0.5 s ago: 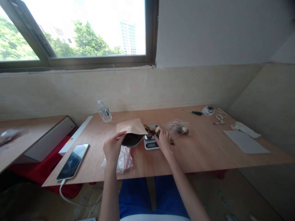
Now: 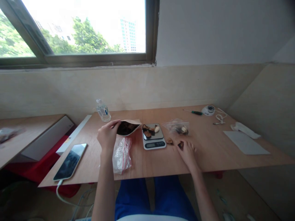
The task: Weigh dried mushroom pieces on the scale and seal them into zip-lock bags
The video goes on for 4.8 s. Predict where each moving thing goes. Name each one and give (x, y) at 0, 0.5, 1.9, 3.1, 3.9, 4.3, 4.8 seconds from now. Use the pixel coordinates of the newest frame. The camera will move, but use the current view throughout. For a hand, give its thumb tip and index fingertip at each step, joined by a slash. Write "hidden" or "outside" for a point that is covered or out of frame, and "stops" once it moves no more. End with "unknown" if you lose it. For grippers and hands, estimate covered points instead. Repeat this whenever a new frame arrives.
brown paper pouch with red label: (128, 128) (126, 118) stops
clear zip-lock bag: hidden hidden (121, 150) (148, 138) (138, 137) (136, 139) (138, 140)
tan mushroom piece: (170, 141) (171, 141) (158, 133) hidden hidden hidden hidden
left hand: (119, 122)/(118, 121) (117, 116)/(107, 108) (125, 148)/(126, 148) (137, 144)/(137, 141) (136, 137)/(139, 136) (137, 137)/(139, 137) (137, 137)/(139, 134)
right hand: (178, 144)/(181, 141) (171, 143)/(169, 141) (138, 150)/(133, 145) (160, 139)/(160, 138) (155, 132)/(154, 127) (157, 131)/(156, 130) (144, 131)/(141, 133)

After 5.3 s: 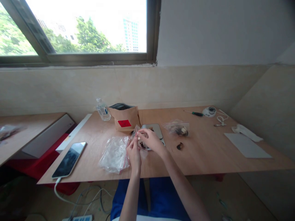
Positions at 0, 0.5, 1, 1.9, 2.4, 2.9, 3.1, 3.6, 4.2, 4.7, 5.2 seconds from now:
clear zip-lock bag: (140, 142) (138, 143) (140, 143) (140, 145) (138, 146) (140, 145) (141, 143) (143, 141) (145, 154) (151, 142) (152, 144)
bunch of mixed dried mushroom pieces: (142, 142) (139, 144) (142, 144) (140, 148) (137, 148) (140, 147) (140, 146) (142, 145) (145, 158) (151, 145) (151, 147)
dark mushroom piece: (132, 133) (132, 133) (132, 133) (132, 133) (138, 129) (143, 125) (144, 124) hidden hidden hidden hidden
left hand: (137, 138)/(140, 136) (135, 138)/(138, 138) (138, 138)/(139, 137) (134, 139)/(135, 137) (131, 140)/(133, 140) (133, 139)/(134, 138) (134, 138)/(135, 137) (135, 135)/(137, 134) (141, 138)/(145, 139) (146, 137)/(149, 134) (148, 138)/(150, 139)
right hand: (138, 134)/(138, 133) (146, 134)/(146, 126) (151, 131)/(149, 130) (139, 135)/(139, 132) unknown

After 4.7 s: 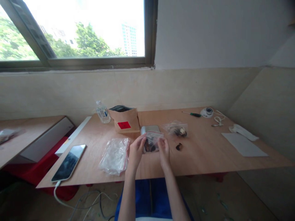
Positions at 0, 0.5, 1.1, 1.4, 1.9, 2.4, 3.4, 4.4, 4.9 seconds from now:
clear zip-lock bag: (151, 143) (152, 144) (152, 149) stops
left hand: (146, 138)/(149, 135) (148, 138)/(150, 139) (139, 137)/(142, 142) (138, 139)/(140, 139) (139, 141)/(140, 141) (139, 144)/(139, 143) (139, 145)/(138, 145) (141, 145)/(141, 145) (141, 145)/(141, 145)
right hand: (159, 139)/(159, 138) (160, 141)/(155, 138) (168, 139)/(161, 138) (167, 139)/(165, 138) (169, 140)/(166, 139) (167, 142)/(166, 141) (164, 143)/(164, 141) stops

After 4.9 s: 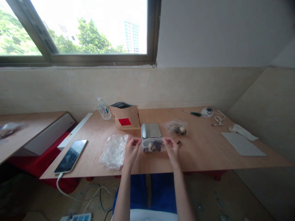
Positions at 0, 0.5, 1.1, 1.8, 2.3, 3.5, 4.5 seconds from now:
left hand: (141, 141)/(141, 141) (143, 142)/(143, 141) (143, 142)/(143, 143) (145, 143)/(145, 143) (146, 144)/(145, 144) (147, 145)/(148, 145) (148, 144)/(148, 144)
right hand: (164, 140)/(164, 140) (161, 141)/(161, 140) (162, 141)/(161, 141) (160, 143)/(159, 143) (157, 145)/(157, 144) (154, 144)/(152, 145) (151, 142)/(151, 144)

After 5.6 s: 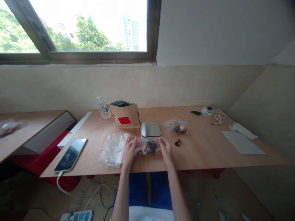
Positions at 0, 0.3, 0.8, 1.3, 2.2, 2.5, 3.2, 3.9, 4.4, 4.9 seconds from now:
brown paper pouch with red label: (125, 115) (125, 115) (125, 115) (125, 115) (127, 115) (127, 117) (128, 125) (130, 127) stops
clear zip-lock bag: (148, 147) (150, 146) (179, 126) (176, 127) stops
bunch of mixed dried mushroom pieces: (148, 148) (149, 148) (181, 128) (178, 132) (178, 129) stops
dark curled mushroom piece: (178, 143) (178, 143) (178, 143) (178, 143) (177, 144) (168, 137) (166, 136) (153, 130) stops
left hand: (138, 139)/(142, 143) (139, 137)/(144, 143) (135, 136)/(142, 139) (136, 137)/(143, 141) (124, 105)/(120, 100) (123, 109)/(119, 103) (123, 118)/(124, 119) (129, 124)/(129, 124) (130, 129)/(131, 129) (131, 129)/(131, 129)
right hand: (159, 138)/(156, 139) (162, 138)/(158, 140) (194, 116)/(189, 120) (186, 126)/(188, 124) (176, 145)/(174, 143) (167, 138)/(166, 137) (167, 137)/(167, 136) (140, 137)/(129, 138) (129, 133)/(126, 131) (132, 133)/(130, 131)

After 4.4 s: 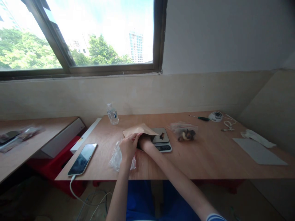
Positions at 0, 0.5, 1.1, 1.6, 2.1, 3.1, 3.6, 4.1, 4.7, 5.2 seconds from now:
brown mushroom slice: hidden hidden hidden hidden (165, 126) (156, 137) stops
dark and tan mushroom piece: hidden hidden hidden hidden hidden hidden hidden hidden (140, 138) (158, 128)
left hand: (139, 134)/(139, 134) (140, 134)/(140, 134) (139, 133)/(138, 133) (139, 133)/(138, 133) (139, 130)/(137, 131) (139, 132)/(139, 133) (138, 134)/(138, 134) (138, 133)/(137, 133) (136, 128)/(135, 129) (131, 127)/(130, 128)
right hand: (137, 139)/(134, 137) (140, 139)/(138, 137) (139, 144)/(136, 140) (148, 145)/(144, 145) (165, 131)/(166, 127) unknown

